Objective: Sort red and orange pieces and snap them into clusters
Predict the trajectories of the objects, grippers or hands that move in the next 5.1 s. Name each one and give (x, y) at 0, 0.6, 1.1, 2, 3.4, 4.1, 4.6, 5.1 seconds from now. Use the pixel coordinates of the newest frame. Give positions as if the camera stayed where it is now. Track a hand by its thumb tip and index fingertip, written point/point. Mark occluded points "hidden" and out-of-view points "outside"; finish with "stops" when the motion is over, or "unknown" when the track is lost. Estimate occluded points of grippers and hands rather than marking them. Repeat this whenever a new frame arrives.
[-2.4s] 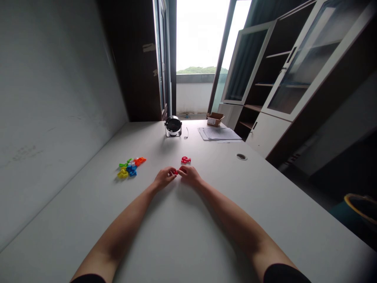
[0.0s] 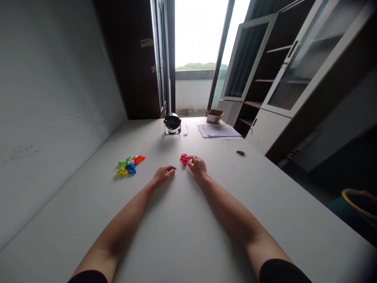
small orange plastic toy piece: (143, 157) (143, 157) (143, 157) (143, 157) (143, 157) (143, 157) (147, 157) (150, 156)
left hand: (174, 171)/(177, 170) (174, 171)/(177, 170) (174, 171)/(176, 170) (174, 171)/(177, 170) (174, 171)/(177, 170) (151, 161)/(153, 161) (152, 162)/(153, 159) (155, 162)/(155, 159)

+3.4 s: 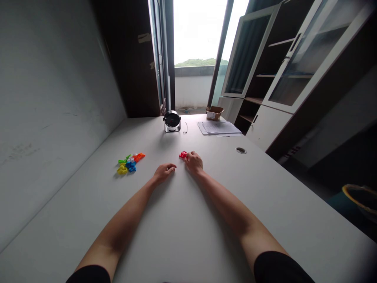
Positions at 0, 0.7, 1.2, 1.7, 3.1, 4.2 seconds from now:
orange plastic toy bolt: (139, 156) (139, 156) (142, 156) (145, 156) (168, 166) (174, 169)
small orange plastic toy piece: (142, 155) (142, 155) (146, 154) (150, 154) (154, 160) (154, 160)
left hand: (174, 169)/(177, 168) (151, 159)/(153, 159) (152, 160)/(153, 157) (155, 160)/(155, 157) (168, 170)/(171, 165) (174, 172)/(175, 168)
right hand: (186, 158)/(187, 159) (186, 161)/(185, 162) (186, 161)/(184, 162) (186, 161)/(184, 162) (182, 165)/(182, 166) (180, 168)/(178, 166)

